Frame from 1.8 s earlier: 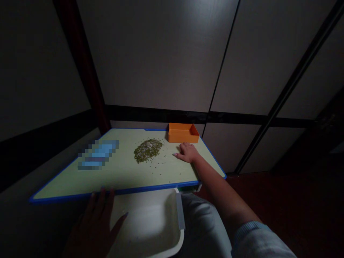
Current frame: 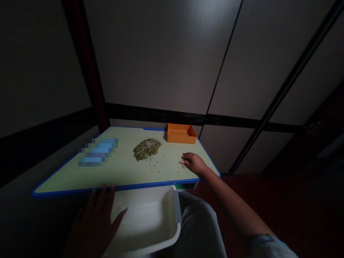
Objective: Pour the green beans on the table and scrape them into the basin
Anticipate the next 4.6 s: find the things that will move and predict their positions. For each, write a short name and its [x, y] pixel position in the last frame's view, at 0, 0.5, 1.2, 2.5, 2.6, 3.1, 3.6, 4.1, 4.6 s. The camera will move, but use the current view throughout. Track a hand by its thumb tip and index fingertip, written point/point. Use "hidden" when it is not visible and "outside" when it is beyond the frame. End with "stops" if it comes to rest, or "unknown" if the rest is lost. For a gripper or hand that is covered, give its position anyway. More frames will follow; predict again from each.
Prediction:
clear plastic protractor scraper: [184, 163] [190, 179] hidden [175, 151] [174, 150] [169, 146] stops
right hand: [183, 162]/[181, 159] [190, 185]/[185, 172] unknown

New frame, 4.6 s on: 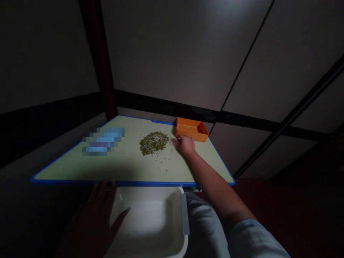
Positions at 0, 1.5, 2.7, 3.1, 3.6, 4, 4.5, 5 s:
clear plastic protractor scraper: [175, 142] [169, 144] [168, 156] [171, 161] [172, 167] [184, 164] [178, 175] [174, 172]
right hand: [177, 139]/[176, 139] [171, 143]/[168, 141] [168, 151]/[165, 152] [172, 155]/[168, 157] [169, 162]/[167, 163] [185, 160]/[182, 160] [176, 174]/[177, 172] [168, 169]/[168, 169]

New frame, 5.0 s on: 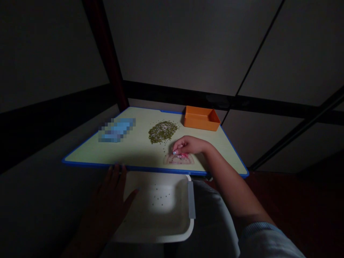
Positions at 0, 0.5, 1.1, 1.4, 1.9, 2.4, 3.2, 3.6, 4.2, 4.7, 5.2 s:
clear plastic protractor scraper: [181, 159] [181, 153] [175, 150] [175, 152] [174, 161] [174, 159] [183, 130] [179, 128] [173, 126] [168, 129] [162, 140]
pile of green mung beans: [163, 131] [163, 131] [163, 131] [163, 131] [163, 131] [163, 131] [163, 131] [163, 131] [160, 132] [159, 133] [156, 136]
right hand: [174, 156]/[174, 156] [178, 148]/[178, 150] [171, 147]/[174, 147] [170, 148]/[174, 149] [166, 159]/[169, 158] [167, 156]/[171, 155] [185, 126]/[186, 128] unknown

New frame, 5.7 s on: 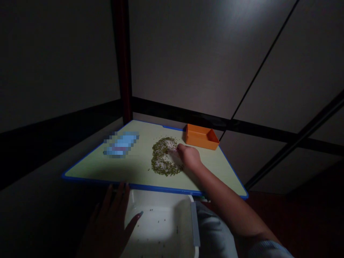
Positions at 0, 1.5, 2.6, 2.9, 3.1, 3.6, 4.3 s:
clear plastic protractor scraper: [175, 156] [173, 163] [196, 175] [197, 176] [195, 180] [194, 185] [196, 176]
left hand: [138, 214]/[128, 188] [141, 217]/[130, 187] [147, 217]/[133, 186] [147, 218]/[133, 185] [147, 217]/[133, 186] [146, 216]/[134, 185] [145, 214]/[133, 185]
right hand: [178, 151]/[178, 151] [171, 160]/[172, 163] [191, 170]/[194, 172] [191, 173]/[195, 174] [189, 176]/[193, 177] [189, 181]/[190, 181] [191, 171]/[195, 173]

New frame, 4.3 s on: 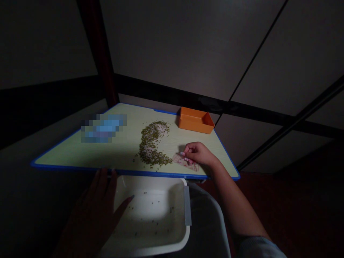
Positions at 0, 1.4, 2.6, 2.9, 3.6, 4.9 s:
clear plastic protractor scraper: [185, 161] [188, 151] [181, 157] [180, 158] [180, 166] [184, 161]
right hand: [180, 156]/[185, 157] [189, 145]/[191, 148] [180, 151]/[180, 154] [179, 154]/[179, 156] [174, 160]/[178, 162] [179, 153]/[183, 156]

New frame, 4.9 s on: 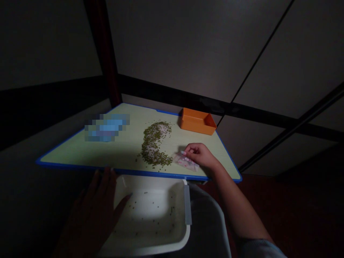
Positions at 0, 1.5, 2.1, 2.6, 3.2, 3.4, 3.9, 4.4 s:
clear plastic protractor scraper: [186, 161] [185, 158] [185, 149] [176, 154] [181, 158] [184, 161] [188, 161] [189, 165]
right hand: [182, 154]/[185, 157] [185, 150]/[187, 153] [188, 145]/[188, 146] [178, 150]/[175, 149] [181, 152]/[180, 153] [183, 154]/[183, 156] [184, 156]/[186, 158] [182, 160]/[185, 161]

